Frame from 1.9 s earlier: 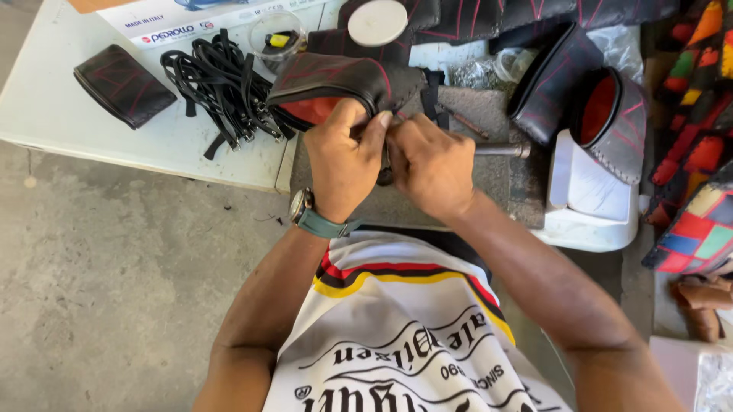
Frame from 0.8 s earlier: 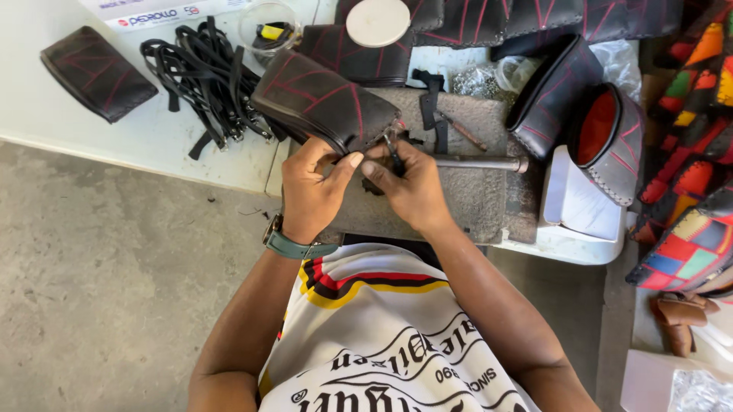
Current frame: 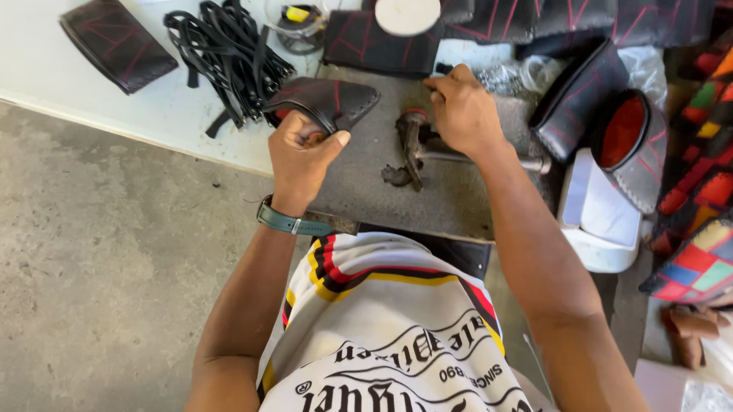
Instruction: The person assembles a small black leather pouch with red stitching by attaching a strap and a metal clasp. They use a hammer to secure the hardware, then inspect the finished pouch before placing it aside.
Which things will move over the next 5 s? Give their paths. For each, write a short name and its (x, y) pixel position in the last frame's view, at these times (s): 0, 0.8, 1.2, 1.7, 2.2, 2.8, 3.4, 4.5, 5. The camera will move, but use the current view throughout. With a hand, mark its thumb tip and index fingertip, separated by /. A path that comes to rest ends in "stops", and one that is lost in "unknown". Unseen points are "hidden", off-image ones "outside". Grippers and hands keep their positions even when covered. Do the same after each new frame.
black leather pouch with red stitching: (324, 105) (289, 95) (338, 118) (359, 139) (357, 132) stops
thin metal hole punch: (495, 133) (495, 133) (476, 131) (443, 127) (365, 157) (298, 181) (294, 193) (244, 208) (248, 161)
small black leather tab: hidden (391, 116) (377, 127) stops
left hand: (346, 138)/(332, 125) (312, 124)/(300, 109) (319, 134)/(324, 130) (378, 199)/(373, 184) (336, 184)/(344, 151) (299, 196)/(299, 195) (298, 209)/(297, 206) (256, 227)/(254, 223) (260, 172)/(246, 157)
right hand: (435, 99)/(429, 88) (399, 113)/(400, 104) (480, 135)/(495, 112) (462, 154)/(470, 137) (380, 157)/(378, 150) (364, 63)/(363, 59) (356, 74)/(353, 74) (368, 213)/(348, 176) (466, 250)/(480, 223)

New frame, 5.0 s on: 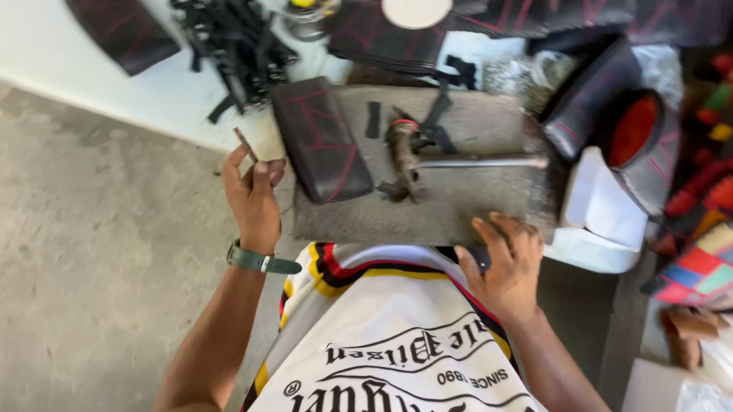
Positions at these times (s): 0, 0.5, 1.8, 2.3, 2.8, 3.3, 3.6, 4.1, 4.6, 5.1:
black leather pouch with red stitching: (321, 140) (321, 140) (341, 324) (336, 269) (337, 253) (340, 256) (332, 244) (338, 238) stops
thin metal hole punch: (249, 149) (308, 148) (386, 293) (338, 230) (302, 182) (282, 203) (296, 184) (279, 202) (287, 207) (281, 205)
gray work slab: (410, 166) (435, 151) (419, 156) stops
left hand: (260, 159)/(246, 145) (320, 162)/(315, 153) (354, 289)/(360, 287) (367, 238)/(367, 230) (298, 202)/(302, 196) (298, 216)/(290, 210) (309, 194)/(300, 189) (294, 214)/(292, 210) (304, 220)/(296, 214) (296, 214)/(291, 209)
right hand: (459, 244)/(474, 218) (509, 201)/(514, 179) (334, 365)/(324, 362) (332, 303)/(323, 280) (337, 281)/(324, 261) (344, 293)/(324, 271) (331, 268)/(315, 239) (318, 277)/(311, 245) stops

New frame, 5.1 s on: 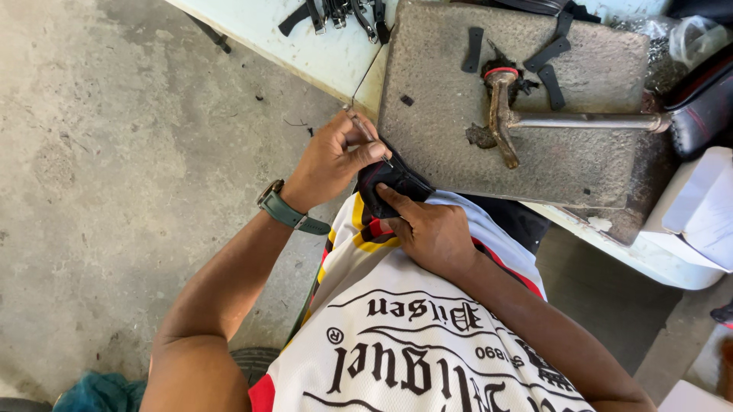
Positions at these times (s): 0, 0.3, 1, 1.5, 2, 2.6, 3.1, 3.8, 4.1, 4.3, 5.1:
black leather pouch with red stitching: (391, 187) (392, 186) (402, 205) (410, 206) (402, 217) (408, 208) (410, 200) (385, 192) (397, 190) (397, 192) (401, 196)
metal hammer: (557, 119) (557, 119) (557, 119) (600, 63) outside (566, 118) (579, 135) stops
thin metal hole punch: (365, 133) (370, 135) (394, 160) (405, 174) (404, 182) (404, 174) (407, 165) (364, 132) (387, 146) (390, 142) (398, 160)
left hand: (382, 146)/(372, 140) (389, 155)/(378, 148) (403, 177)/(391, 169) (407, 187)/(401, 176) (404, 198)/(398, 188) (404, 189)/(395, 179) (411, 180)/(401, 167) (390, 153)/(378, 148) (404, 160)/(398, 154) (406, 164)/(397, 157) (418, 177)/(407, 171)
right hand: (383, 224)/(382, 187) (383, 224)/(384, 188) (544, 155)/(560, 122) (596, 117)/(647, 75) (726, 145)/outside (573, 143)/(573, 104) (422, 229)/(437, 195) (420, 202)/(424, 223) (411, 193)/(426, 222) (412, 196)/(428, 224) (414, 199)/(426, 225)

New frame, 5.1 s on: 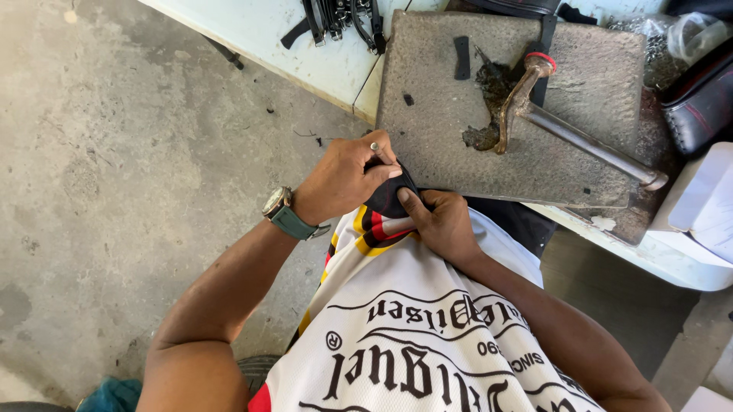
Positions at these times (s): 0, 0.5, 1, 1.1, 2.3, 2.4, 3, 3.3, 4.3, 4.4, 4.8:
black leather pouch with red stitching: (389, 192) (400, 205) (399, 209) (399, 212) (401, 198) (399, 192) (400, 168) (390, 167) (386, 140) (376, 145) (389, 161)
metal hammer: (564, 130) (557, 133) (598, 67) (518, 137) (563, 141) (614, 115) stops
thin metal hole punch: (379, 153) (395, 158) (399, 165) (398, 170) (380, 144) (363, 146) (346, 150) (333, 140) (418, 5) (418, 4) outside
gray work slab: (507, 109) (507, 109) (507, 109) (507, 109) (507, 109) (507, 109) (507, 109) (507, 109) (529, 83) stops
left hand: (399, 169)/(389, 163) (398, 178)/(391, 177) (398, 184)/(394, 179) (398, 187)/(399, 180) (398, 163)/(380, 164) (383, 153)/(373, 156) (363, 149)/(366, 147) (350, 141)/(354, 142) (434, 5)/(433, 13) (436, 3)/(435, 14) outside/(447, 2)
right hand: (402, 195)/(415, 220) (534, 146)/(552, 117) (550, 110)/(560, 114) (506, 150)/(518, 135) (543, 153)/(556, 118) (490, 180)/(504, 145) (425, 188)/(419, 148) (409, 185)/(423, 162) (410, 162)/(422, 147) (400, 166)/(410, 151) (435, 182)/(438, 174)

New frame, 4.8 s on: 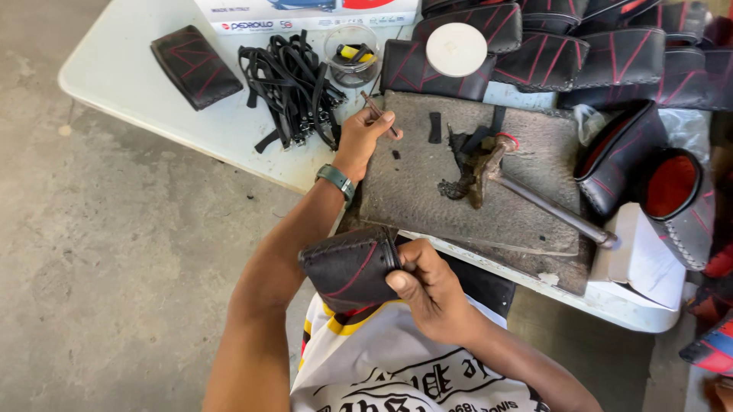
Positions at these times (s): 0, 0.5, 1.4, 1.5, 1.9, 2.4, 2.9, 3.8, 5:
black leather pouch with red stitching: (350, 268) (517, 277) (588, 129) (592, 129) (610, 121) (509, 119) (474, 151) stops
thin metal hole punch: (379, 114) (393, 119) (399, 116) stops
black leather pouch with red stitching: (619, 154) (619, 154) (619, 154) (619, 154) (619, 154) (619, 154) (619, 154) (615, 13) (584, 22)
black leather pouch with red lining: (680, 204) (680, 204) (680, 204) (680, 204) (680, 204) (680, 204) (680, 204) (706, 41) hidden
left hand: (393, 113)/(392, 122) (401, 133)/(385, 138) (408, 141)/(386, 130) (410, 143)/(389, 126) (395, 141)/(380, 128) (446, 174)/(436, 124) (537, 198)/(533, 168) (605, 6)/outside (300, 100)/(288, 107)
right hand: (395, 280)/(397, 272) (553, 250)/(555, 241) (614, 135)/(622, 124) (617, 136)/(624, 122) (634, 109)/(611, 97) (498, 161)/(498, 155) (656, 238)/(724, 199) outside (439, 202)/(458, 179)

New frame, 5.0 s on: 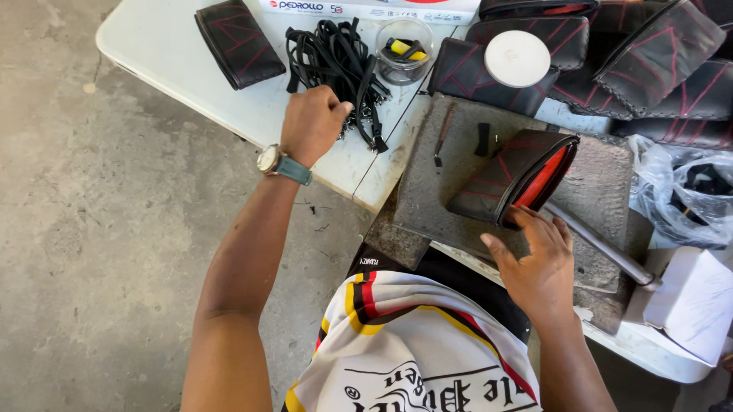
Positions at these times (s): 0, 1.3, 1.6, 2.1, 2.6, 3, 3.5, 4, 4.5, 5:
black wrist strap with metal clasp: hidden (418, 145) (427, 127) (478, 196) (508, 243) (508, 261) (555, 278) (543, 293) (541, 296) (519, 300)
small black leather tab: (483, 140) hidden (516, 88) (546, 161) (554, 191) (550, 207) (577, 243) (563, 249) (570, 250) (559, 255)
left hand: (352, 106)/(338, 111) (407, 111)/(408, 103) (437, 124)/(434, 101) (501, 155)/(493, 133) (533, 193)/(536, 176) (541, 219)/(559, 194) (554, 238)/(569, 214) (553, 265)/(568, 242) (554, 261)/(568, 244) (547, 267)/(555, 250)
right hand: (487, 236)/(511, 215) (490, 142)/(497, 129) (518, 100)/(515, 92) (546, 178)/(556, 157) (542, 201)/(560, 188) (563, 226)/(575, 213) (584, 257)/(604, 257) (571, 263)/(590, 265) (569, 264)/(589, 265) (557, 268)/(571, 270)

